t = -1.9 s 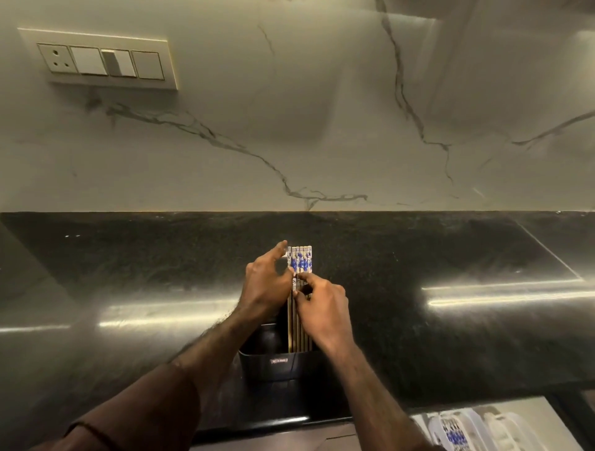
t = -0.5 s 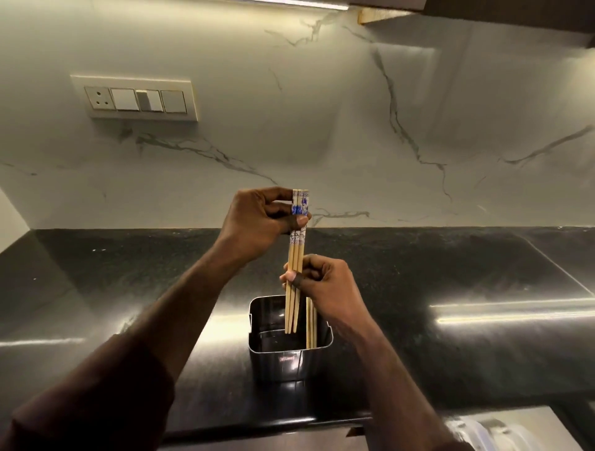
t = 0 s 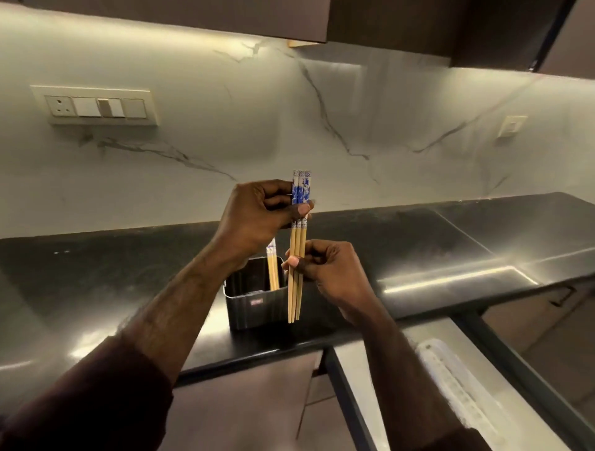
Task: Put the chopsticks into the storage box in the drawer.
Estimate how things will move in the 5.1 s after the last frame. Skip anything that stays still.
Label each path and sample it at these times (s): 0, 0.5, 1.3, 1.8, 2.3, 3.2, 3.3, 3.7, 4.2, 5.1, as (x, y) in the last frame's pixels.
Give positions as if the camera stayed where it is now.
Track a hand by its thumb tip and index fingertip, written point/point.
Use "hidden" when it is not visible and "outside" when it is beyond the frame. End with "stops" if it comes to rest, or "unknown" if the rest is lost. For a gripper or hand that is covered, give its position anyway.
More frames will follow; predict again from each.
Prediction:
bunch of wooden chopsticks with blue-white tops: (297, 246) (525, 336) (568, 359) (493, 373) (465, 385) (457, 400) stops
left hand: (310, 210)/(309, 191) (555, 290)/(551, 266) (564, 324)/(555, 309) (489, 344)/(482, 335) (459, 361)/(445, 344) (453, 383)/(449, 382) (453, 386)/(447, 384) (454, 386)/(444, 380) (453, 381)/(448, 383) (450, 381)/(450, 380)
right hand: (290, 261)/(287, 253) (489, 338)/(481, 333) (555, 362)/(553, 368) (487, 376)/(492, 382) (465, 385)/(469, 394) (458, 391)/(455, 392) (457, 391)/(455, 390) (456, 394)/(454, 388) (452, 395)/(449, 383) (458, 390)/(455, 384)

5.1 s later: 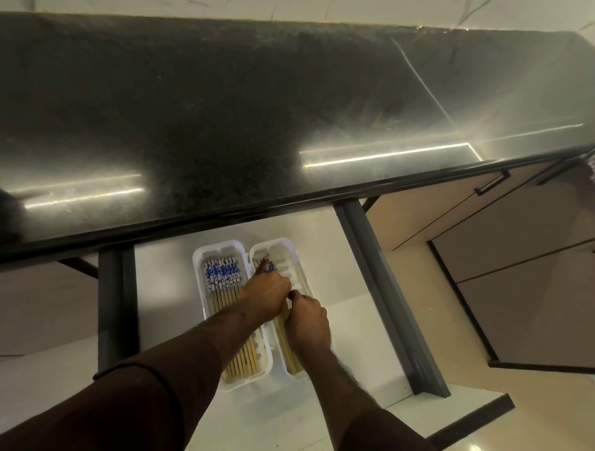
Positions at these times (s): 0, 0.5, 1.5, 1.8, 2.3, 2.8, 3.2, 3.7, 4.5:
left hand: (279, 291)/(284, 288) (298, 296)/(308, 266) unknown
right hand: (280, 304)/(285, 294) (305, 307)/(309, 284) unknown

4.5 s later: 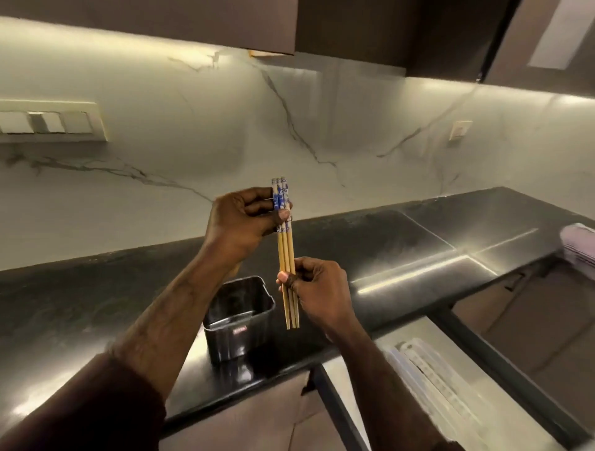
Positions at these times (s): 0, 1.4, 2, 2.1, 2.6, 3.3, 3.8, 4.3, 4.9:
bunch of wooden chopsticks with blue-white tops: (286, 253) (522, 354) (457, 379) (453, 382) (444, 391) (445, 394) (446, 394) (444, 394) (450, 394)
left hand: (291, 216)/(286, 193) (518, 320)/(511, 307) (450, 357)/(435, 337) (448, 366)/(431, 346) (442, 379)/(423, 356) (445, 382)/(428, 363) (441, 380)/(425, 356) (439, 379)/(428, 373) (448, 383)/(429, 363)
right hand: (280, 274)/(278, 271) (519, 361)/(515, 364) (461, 382)/(460, 387) (458, 384)/(458, 390) (451, 390)/(447, 393) (447, 395)/(442, 383) (448, 402)/(445, 396) (450, 406)/(450, 399) (457, 388)/(456, 390)

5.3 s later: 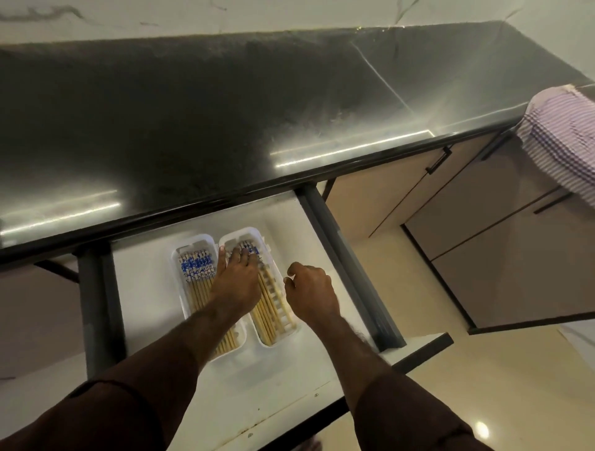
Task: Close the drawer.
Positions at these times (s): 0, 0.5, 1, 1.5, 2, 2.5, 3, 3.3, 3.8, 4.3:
kitchen drawer with black handle: (239, 307) (239, 307) (239, 307) (244, 299) (235, 291) (230, 263) (219, 230) (226, 230) (222, 232) (219, 231)
left hand: (255, 276)/(253, 247) (254, 326)/(229, 289) outside outside outside outside/(160, 439) (167, 336)/(120, 315) (150, 288)/(104, 264) (153, 252)/(105, 228) (161, 243)/(114, 217)
right hand: (284, 275)/(289, 275) (289, 319)/(293, 303) outside outside outside/(287, 437) (267, 406)/(265, 387) (238, 312)/(236, 301) (222, 263)/(223, 259) (225, 252)/(218, 236) (213, 236)/(218, 228)

